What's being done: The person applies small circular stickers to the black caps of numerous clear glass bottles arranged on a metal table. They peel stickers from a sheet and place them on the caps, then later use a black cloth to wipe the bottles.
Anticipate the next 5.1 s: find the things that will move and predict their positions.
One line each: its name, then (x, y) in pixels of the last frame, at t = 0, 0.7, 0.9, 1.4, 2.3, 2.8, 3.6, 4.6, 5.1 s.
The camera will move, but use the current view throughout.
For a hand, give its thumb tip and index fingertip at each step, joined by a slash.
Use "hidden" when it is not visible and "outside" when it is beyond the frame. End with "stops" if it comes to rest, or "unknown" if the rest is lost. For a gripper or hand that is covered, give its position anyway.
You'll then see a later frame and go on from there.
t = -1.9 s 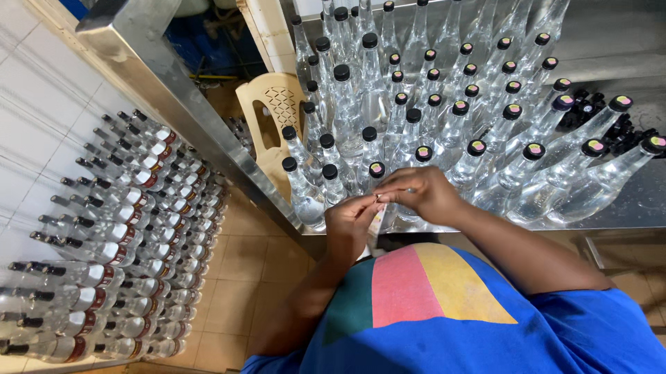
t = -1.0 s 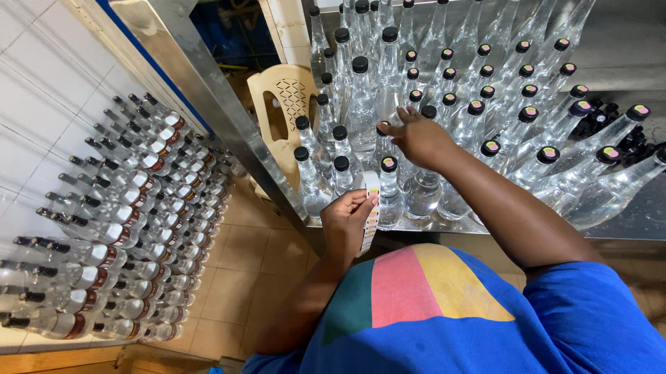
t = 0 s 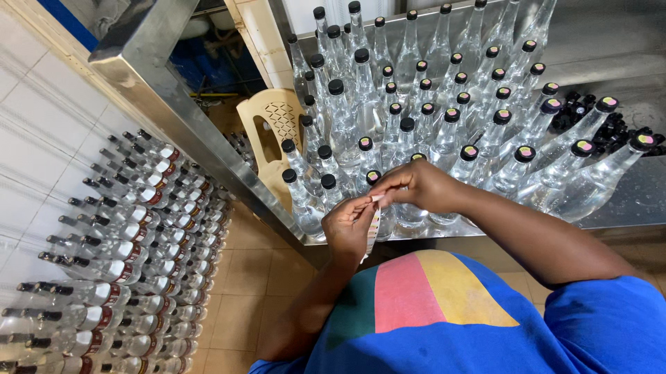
white strip of round stickers: (374, 220) (376, 207) (371, 209) (376, 215) (310, 233) (308, 230) (309, 229) (294, 218) (303, 223)
left hand: (377, 203)/(371, 198) (377, 201)/(373, 195) (369, 200)/(366, 197) (373, 206)/(369, 201) (317, 225)/(315, 219) (309, 223)/(306, 214) (317, 216)/(315, 209) (298, 214)/(297, 211) (312, 213)/(307, 201)
right hand: (378, 199)/(370, 197) (410, 124)/(404, 123) (413, 127)/(401, 125) (420, 136)/(403, 127) (318, 217)/(311, 216) (331, 189)/(327, 181) (306, 211)/(305, 207) (303, 189)/(293, 172) (299, 207)/(296, 199)

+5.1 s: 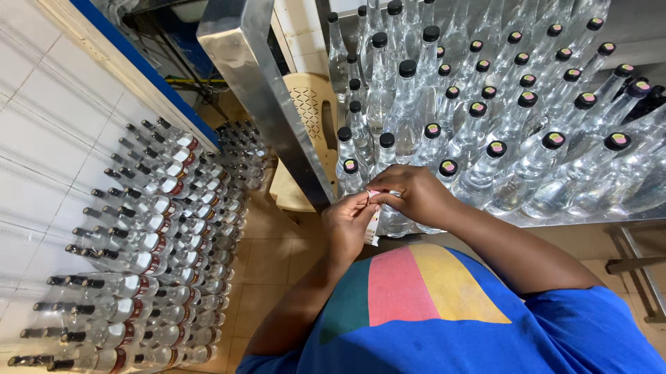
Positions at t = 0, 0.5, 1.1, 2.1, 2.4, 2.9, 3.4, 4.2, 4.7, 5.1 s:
white strip of round stickers: (373, 216) (367, 208) (378, 204) (231, 217) (237, 183) (272, 138) (295, 117) (291, 110) (289, 100) (294, 105)
left hand: (377, 205)/(372, 193) (373, 204)/(369, 195) (381, 197)/(378, 195) (236, 223)/(238, 222) (238, 191)/(237, 184) (273, 140)/(276, 134) (290, 123)/(295, 117) (293, 108)/(299, 109) (301, 104)/(308, 102) (310, 104)/(314, 101)
right hand: (372, 199)/(368, 191) (392, 139)/(388, 135) (399, 151)/(384, 140) (238, 212)/(232, 209) (261, 187)/(258, 183) (295, 136)/(303, 120) (354, 136)/(356, 127) (359, 151)/(372, 146) (294, 90)/(301, 84) (306, 93)/(311, 90)

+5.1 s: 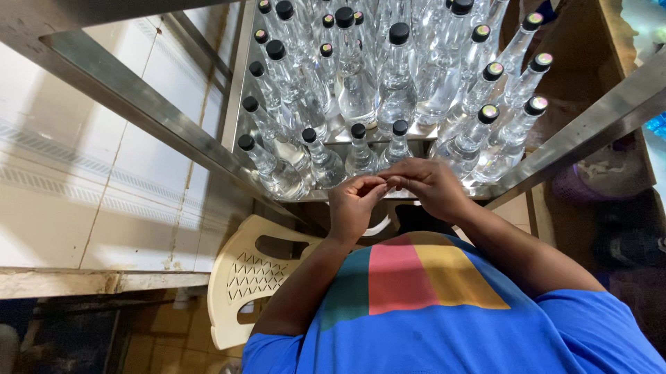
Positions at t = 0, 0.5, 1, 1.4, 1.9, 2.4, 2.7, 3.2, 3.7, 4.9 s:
white strip of round stickers: (387, 208) (370, 199) (360, 192) (358, 191) (364, 199) (346, 191) (340, 197) (339, 196) (336, 204) (324, 216)
left hand: (387, 186)/(384, 178) (371, 181)/(369, 179) (356, 172)/(358, 172) (354, 175)/(356, 173) (367, 185)/(363, 179) (349, 194)/(345, 183) (342, 191)/(337, 186) (342, 189)/(338, 185) (339, 195)/(331, 185) (322, 208)/(316, 202)
right hand: (388, 178)/(380, 172) (393, 150)/(391, 153) (396, 133)/(387, 120) (407, 139)/(398, 118) (365, 182)/(363, 171) (353, 159)/(352, 160) (356, 136)/(351, 124) (365, 136)/(354, 124) (328, 199)/(322, 182) (310, 139)/(307, 134)

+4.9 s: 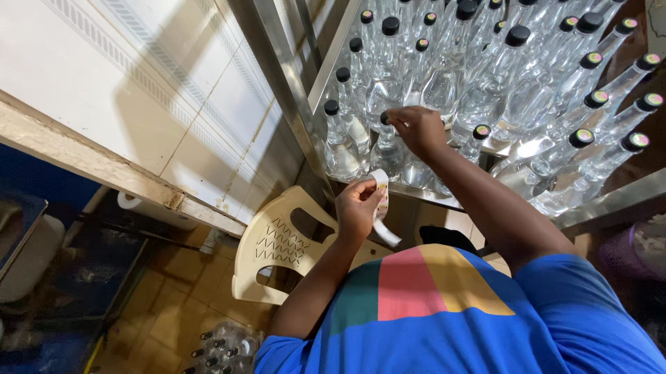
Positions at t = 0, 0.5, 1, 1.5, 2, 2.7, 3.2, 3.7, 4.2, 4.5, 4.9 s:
white strip of round stickers: (381, 197) (382, 196) (377, 200) (361, 191) (357, 198) (369, 193) (360, 192) (355, 198) (347, 194) (354, 195) (356, 196)
left hand: (382, 189)/(377, 182) (388, 191)/(381, 185) (365, 177)/(366, 177) (366, 190)/(361, 179) (353, 185)/(350, 182) (369, 186)/(363, 176) (355, 191)/(353, 175) (349, 195)/(345, 181) (345, 194)/(332, 174) (352, 192)/(339, 174) (353, 192)/(339, 173)
right hand: (389, 121)/(388, 116) (388, 127)/(379, 112) (365, 185)/(361, 171) (352, 138)/(350, 135) (332, 115)/(321, 105) (358, 180)/(350, 174) (355, 161)/(354, 162) (364, 91)/(336, 70) (360, 102)/(343, 59) (364, 89)/(340, 54) (365, 90)/(335, 71)

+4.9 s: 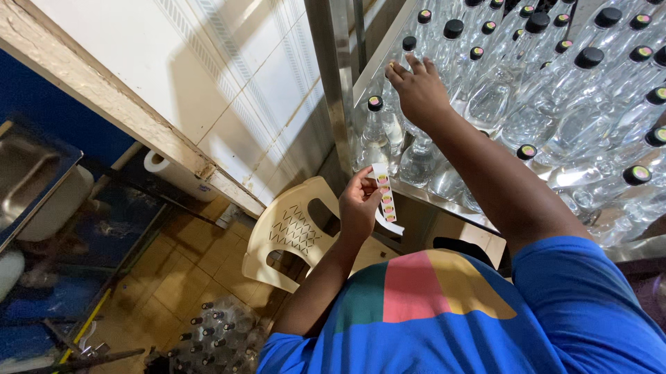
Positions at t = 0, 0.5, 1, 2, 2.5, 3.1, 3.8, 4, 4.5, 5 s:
white strip of round stickers: (385, 193) (381, 191) (384, 195) (374, 191) (375, 194) (397, 180) (405, 164) (408, 159) (414, 160) (421, 150)
left hand: (383, 189)/(372, 168) (377, 183)/(369, 170) (373, 182)/(374, 174) (369, 185)/(368, 180) (370, 185)/(369, 180) (390, 160)/(392, 156) (409, 163)/(407, 155) (412, 162)/(409, 149) (418, 157)/(415, 143) (423, 148)/(423, 144)
right hand: (412, 88)/(384, 65) (414, 98)/(406, 60) (376, 177)/(376, 175) (395, 62)/(406, 37) (406, 63)/(409, 41) (392, 167)/(391, 158) (410, 150)/(404, 148) (424, 116)/(423, 116) (430, 118)/(427, 115) (440, 33)/(442, 6)

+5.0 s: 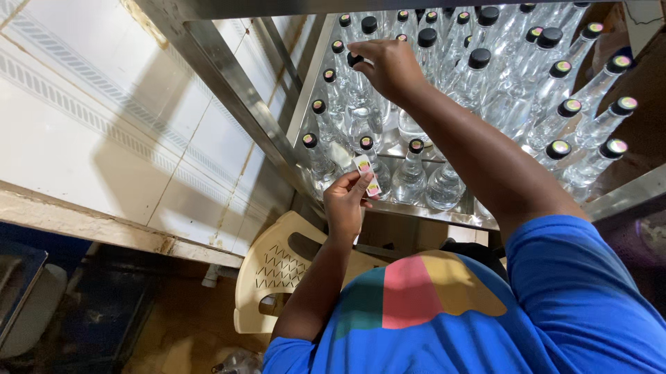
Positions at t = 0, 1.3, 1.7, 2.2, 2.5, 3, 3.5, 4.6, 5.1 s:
white strip of round stickers: (367, 177) (375, 178) (377, 179) (377, 174) (375, 181) (380, 178) (376, 174) (358, 186) (380, 187)
left hand: (369, 176)/(368, 170) (373, 180)/(372, 171) (377, 179)/(375, 168) (383, 175)/(378, 163) (374, 171)/(371, 164) (377, 178)/(375, 172) (376, 183)/(375, 172) (356, 182)/(354, 191) (379, 188)/(379, 187)
right hand: (353, 67)/(347, 45) (380, 146)/(372, 146) (425, 43)/(425, 17) (431, 54)/(431, 20) (381, 165)/(376, 156) (384, 166)/(380, 166) (395, 25)/(371, 13) (376, 44)/(354, 17) (383, 186)/(386, 177)

